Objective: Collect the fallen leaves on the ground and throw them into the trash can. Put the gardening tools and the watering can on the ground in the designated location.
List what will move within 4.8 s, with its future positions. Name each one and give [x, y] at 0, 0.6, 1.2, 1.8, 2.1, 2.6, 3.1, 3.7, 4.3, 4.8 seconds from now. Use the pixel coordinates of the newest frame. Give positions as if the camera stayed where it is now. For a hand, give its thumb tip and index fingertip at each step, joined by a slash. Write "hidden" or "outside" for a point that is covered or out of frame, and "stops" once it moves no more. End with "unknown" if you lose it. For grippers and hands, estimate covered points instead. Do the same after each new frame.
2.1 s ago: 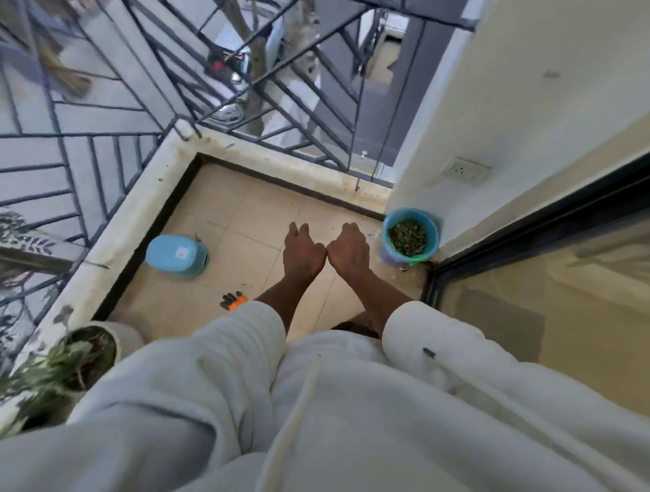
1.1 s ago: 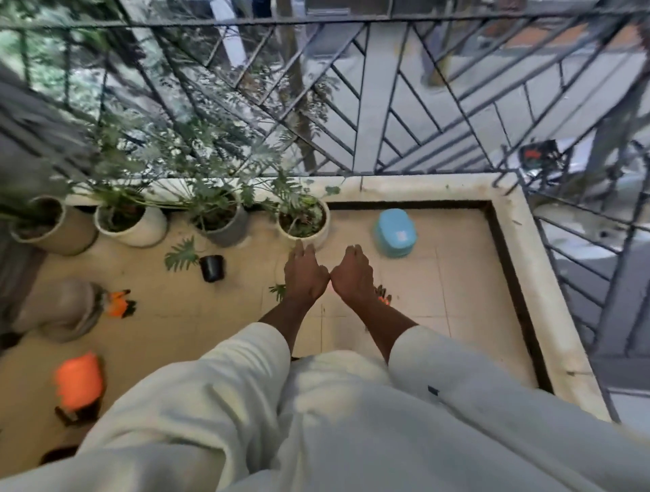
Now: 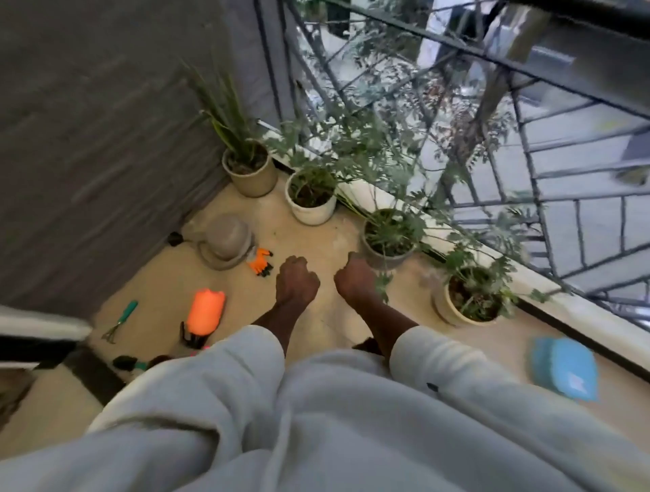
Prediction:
grey-beige watering can: [225, 240] [225, 240] [225, 240] [227, 242] [226, 232] [192, 228] [221, 236] outside outside outside
left hand: [310, 274]/[304, 265] [206, 220]/[202, 215] [196, 246]/[193, 244] [206, 270]/[200, 265] [192, 264]/[190, 260] [171, 225]/[171, 220] [204, 199]/[206, 194] [376, 411]/[386, 389] outside outside
right hand: [345, 275]/[348, 266] [236, 210]/[244, 205] [219, 237]/[223, 237] [220, 274]/[222, 267] [210, 255]/[218, 255] [188, 210]/[191, 214] [233, 193]/[226, 201] [396, 463]/[386, 469] outside outside

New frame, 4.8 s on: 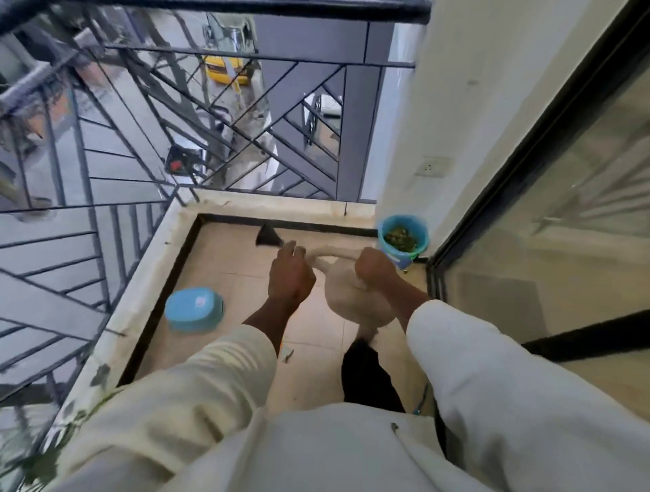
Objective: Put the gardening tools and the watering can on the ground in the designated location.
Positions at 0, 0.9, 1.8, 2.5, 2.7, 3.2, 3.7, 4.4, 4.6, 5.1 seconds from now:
grey-beige watering can: [355, 292] [353, 235] [351, 236] [352, 247] stops
left hand: [305, 264]/[302, 251] [339, 228]/[335, 223] [334, 230]/[332, 227] [334, 188]/[326, 181] [319, 202]/[308, 194] [254, 359]/[228, 360] outside outside outside outside
right hand: [362, 265]/[360, 267] [360, 230]/[365, 230] [355, 227]/[358, 225] [352, 181]/[349, 175] [335, 190]/[332, 183] [260, 326]/[251, 321] outside outside outside outside

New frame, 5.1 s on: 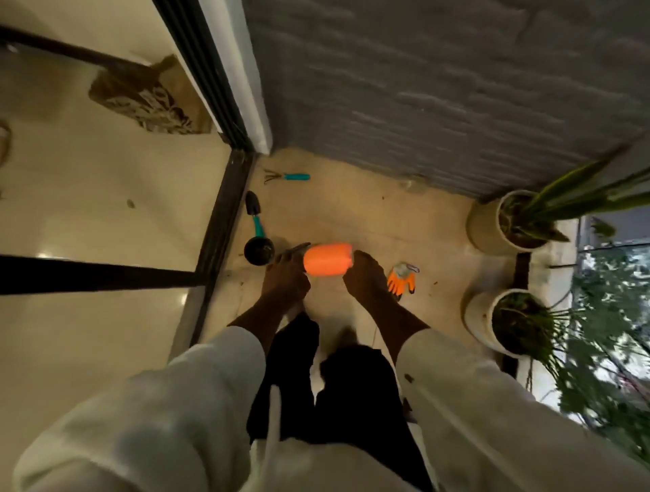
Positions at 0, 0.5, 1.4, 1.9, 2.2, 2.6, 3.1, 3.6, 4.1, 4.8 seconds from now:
orange pump sprayer: [326, 260] [324, 262] [316, 271] [287, 318] [288, 417] outside outside outside outside outside
left hand: [300, 278]/[299, 254] [291, 259]/[286, 251] [279, 282]/[273, 284] [278, 384]/[273, 382] outside outside outside outside outside outside
right hand: [351, 274]/[356, 257] [327, 236]/[328, 234] [287, 277]/[291, 274] [254, 354]/[269, 352] outside outside outside outside outside outside

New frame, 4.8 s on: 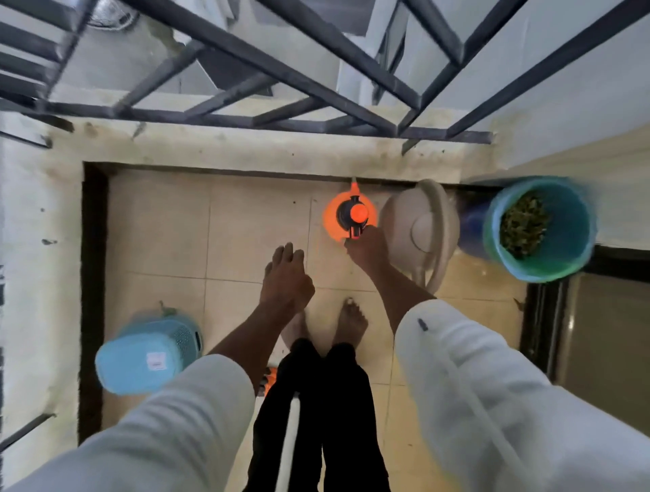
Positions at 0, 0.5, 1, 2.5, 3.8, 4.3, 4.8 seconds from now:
light blue plastic basket: [147, 355] [147, 355] [147, 355] [142, 358] [116, 341] [103, 365] [103, 365]
left hand: [301, 275]/[297, 250] [304, 270]/[298, 247] [277, 300]/[266, 271] [105, 378]/[99, 390] [134, 378]/[134, 375] [126, 409]/[106, 417] outside
right hand: [342, 241]/[357, 241] [337, 246]/[350, 244] [330, 268]/[334, 240] [134, 330]/[164, 326] [142, 309]/[134, 302] [136, 357]/[111, 357] [157, 452]/[143, 461]

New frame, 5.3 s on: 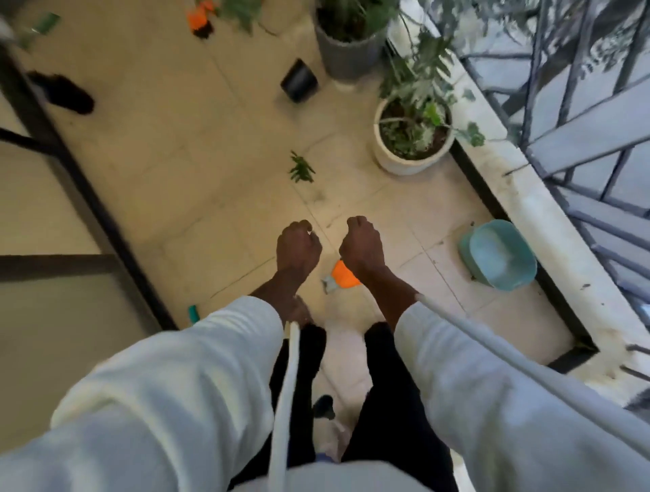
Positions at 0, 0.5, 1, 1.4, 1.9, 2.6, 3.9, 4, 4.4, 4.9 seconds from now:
left hand: [310, 235]/[309, 231] [202, 282]/[197, 262] [202, 283]/[188, 261] [101, 186]/[88, 163] outside outside outside [147, 2]/outside outside [37, 35]/[32, 42]
right hand: [352, 244]/[351, 230] [260, 262]/[259, 248] [276, 263]/[261, 232] [178, 153]/[172, 134] [50, 7]/outside outside outside outside outside outside/[62, 1]

